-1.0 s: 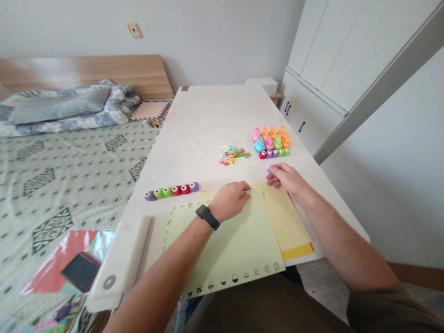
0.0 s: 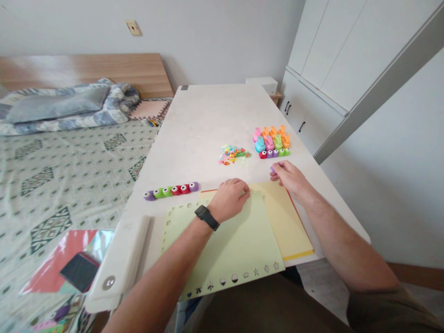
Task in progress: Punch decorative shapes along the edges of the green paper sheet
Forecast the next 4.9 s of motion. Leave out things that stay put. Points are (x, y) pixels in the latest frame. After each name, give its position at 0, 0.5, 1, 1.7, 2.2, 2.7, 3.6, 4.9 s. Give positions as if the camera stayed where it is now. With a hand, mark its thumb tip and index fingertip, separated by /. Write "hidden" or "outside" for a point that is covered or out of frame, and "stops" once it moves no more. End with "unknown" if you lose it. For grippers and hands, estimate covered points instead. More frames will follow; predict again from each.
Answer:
light green paper sheet: (225, 242) (226, 243) (227, 241) (226, 241) (226, 239) (229, 239) (242, 230) (237, 249)
purple craft punch: (273, 171) (274, 171) (298, 157) (294, 150) stops
left hand: (248, 194)/(248, 194) (249, 195)/(249, 195) (251, 192)/(250, 193) (249, 192)/(250, 193) (247, 190)/(250, 188) (245, 192)/(245, 187) (229, 196)/(226, 197) (230, 195)/(231, 199)
right hand: (273, 164)/(273, 168) (274, 164)/(273, 168) (292, 158)/(294, 158) (292, 153)/(294, 147) (271, 165)/(270, 161) (261, 189)/(262, 189) (269, 170)/(271, 175) (226, 168)/(229, 167)

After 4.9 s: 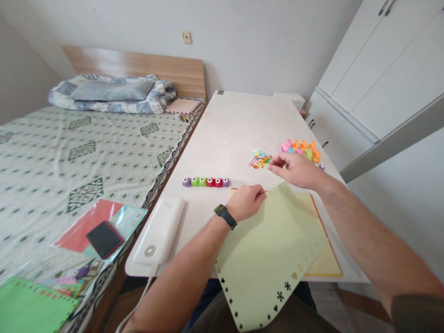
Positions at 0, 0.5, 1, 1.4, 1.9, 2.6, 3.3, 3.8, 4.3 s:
light green paper sheet: (267, 248) (263, 251) (259, 254) (265, 247) (268, 240) (268, 240) (258, 230) stops
purple craft punch: (187, 182) (186, 182) (180, 169) (260, 154) (292, 178) (291, 179) (296, 179) (293, 184) (292, 183)
right hand: (269, 169)/(270, 169) (183, 186)/(191, 177) (181, 169)/(185, 166) (260, 155)/(263, 152) (294, 184)/(290, 173) (293, 184)/(290, 173) (300, 186)/(294, 173) (296, 192)/(288, 178) (295, 191)/(287, 177)

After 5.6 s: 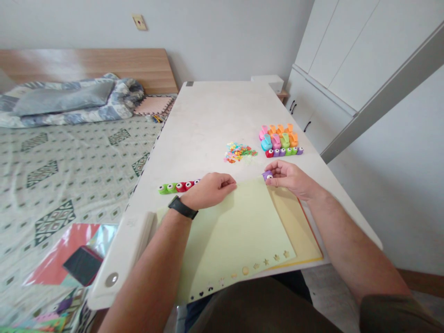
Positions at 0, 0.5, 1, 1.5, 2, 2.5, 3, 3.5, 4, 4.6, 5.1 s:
light green paper sheet: (229, 232) (229, 233) (230, 232) (230, 234) (231, 234) (233, 235) (235, 237) stops

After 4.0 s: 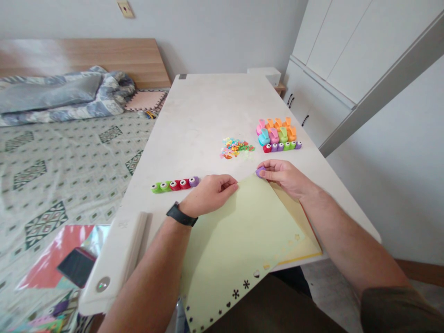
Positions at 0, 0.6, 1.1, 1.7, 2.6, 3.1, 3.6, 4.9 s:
light green paper sheet: (232, 238) (233, 238) (234, 237) (234, 238) (232, 238) (232, 239) (230, 243) (229, 248)
purple craft punch: (261, 172) (262, 172) (262, 172) (261, 173) (259, 174) (259, 174) (260, 167) (251, 156)
left hand: (239, 187)/(237, 192) (239, 187)/(238, 192) (239, 187)/(237, 192) (245, 184)/(241, 184) (267, 181)/(254, 183) (264, 183)/(253, 184) (249, 184)/(247, 188) (244, 187)/(245, 189)
right hand: (260, 175)/(258, 171) (259, 175)/(259, 170) (260, 176)/(259, 170) (258, 177)/(258, 171) (257, 182)/(255, 174) (256, 180)/(255, 173) (262, 164)/(259, 167) (249, 150)/(249, 156)

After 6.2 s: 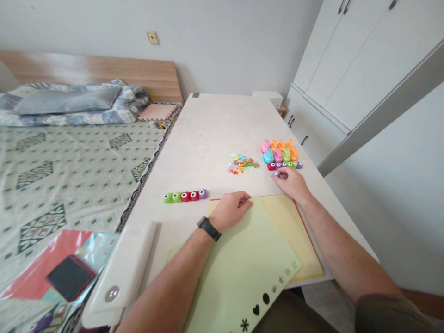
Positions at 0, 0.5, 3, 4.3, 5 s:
green craft punch: (168, 198) (168, 198) (181, 179) (264, 198) (262, 200)
right hand: (275, 176)/(276, 172) (278, 177)/(276, 170) (179, 184)/(182, 178) (263, 206)/(263, 194) (261, 209)/(258, 195)

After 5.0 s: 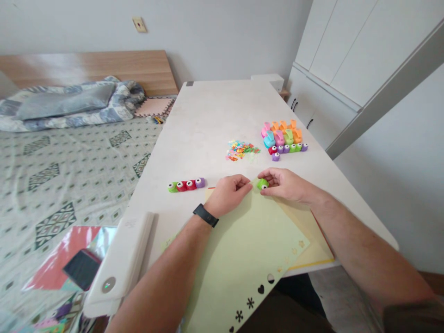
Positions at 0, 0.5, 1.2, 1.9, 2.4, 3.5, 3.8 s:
left hand: (252, 186)/(251, 189) (253, 184)/(251, 188) (252, 184)/(251, 188) (252, 184)/(252, 188) (253, 184)/(252, 187) (255, 184)/(252, 188) (265, 192)/(253, 188)

